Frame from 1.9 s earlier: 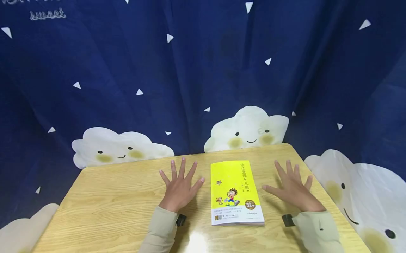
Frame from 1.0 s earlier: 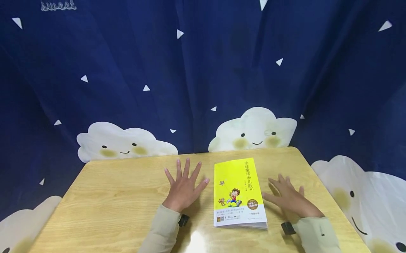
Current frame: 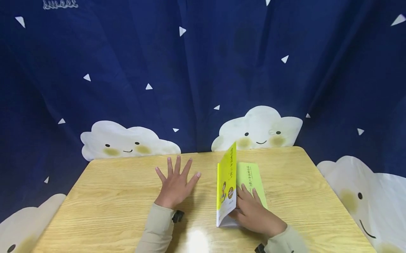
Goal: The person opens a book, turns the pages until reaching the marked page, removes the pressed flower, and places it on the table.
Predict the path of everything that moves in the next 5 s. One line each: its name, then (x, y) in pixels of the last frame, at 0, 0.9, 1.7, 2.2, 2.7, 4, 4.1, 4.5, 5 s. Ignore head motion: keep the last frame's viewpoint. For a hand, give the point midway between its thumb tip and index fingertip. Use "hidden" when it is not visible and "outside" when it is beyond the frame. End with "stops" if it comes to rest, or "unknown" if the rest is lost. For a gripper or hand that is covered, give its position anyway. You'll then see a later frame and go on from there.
yellow children's book: (236, 191) (220, 193) (230, 191) stops
left hand: (197, 167) (182, 161) (211, 194) (211, 195) unknown
right hand: (227, 199) (207, 203) (219, 202) (240, 188) (254, 183) unknown

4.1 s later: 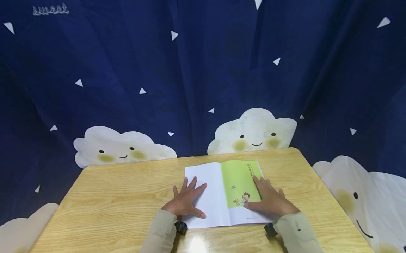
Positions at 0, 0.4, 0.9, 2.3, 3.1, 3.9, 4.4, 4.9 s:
right hand: (251, 190) (250, 189) (250, 186) (256, 174) (244, 181) (227, 196) (224, 199) (220, 202)

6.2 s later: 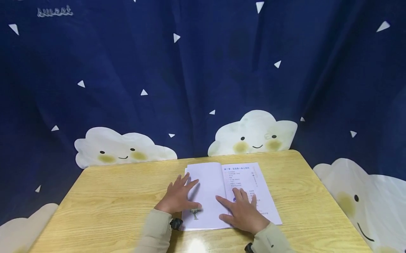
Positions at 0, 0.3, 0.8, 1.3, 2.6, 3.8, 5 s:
left hand: (201, 192) (211, 196) (212, 196) unknown
right hand: (219, 206) (219, 206) (218, 205) (220, 203) (247, 187) (247, 189) (249, 186)

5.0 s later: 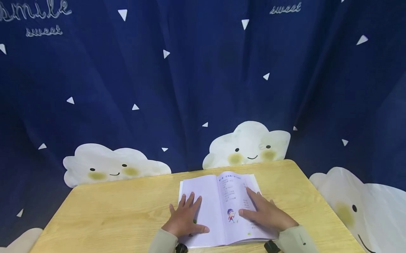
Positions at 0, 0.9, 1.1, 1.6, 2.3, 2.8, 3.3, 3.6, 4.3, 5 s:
right hand: (245, 198) (246, 190) (246, 189) (247, 190) (251, 180) (239, 188) (226, 204) (223, 206) (218, 215) (213, 222)

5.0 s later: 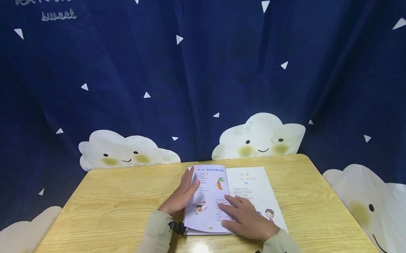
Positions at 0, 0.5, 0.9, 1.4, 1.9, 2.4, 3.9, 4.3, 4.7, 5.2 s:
left hand: (198, 173) (205, 190) (214, 209) (215, 211) unknown
right hand: (222, 213) (221, 215) (220, 215) (228, 204) (249, 187) (252, 191) (250, 186) (251, 181) (258, 173) (266, 167)

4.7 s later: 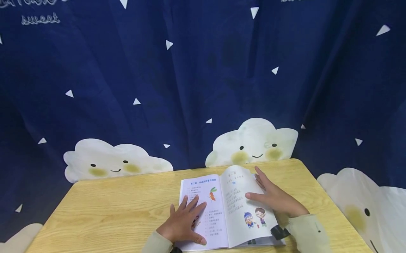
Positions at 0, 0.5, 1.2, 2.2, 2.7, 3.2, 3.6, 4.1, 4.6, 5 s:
left hand: (208, 221) (208, 221) (207, 220) (207, 220) (207, 221) (199, 208) (184, 200) (180, 194) (198, 209) (203, 216)
right hand: (253, 179) (260, 173) (257, 178) (228, 199) (221, 207) (221, 211) (219, 212) (216, 215) stops

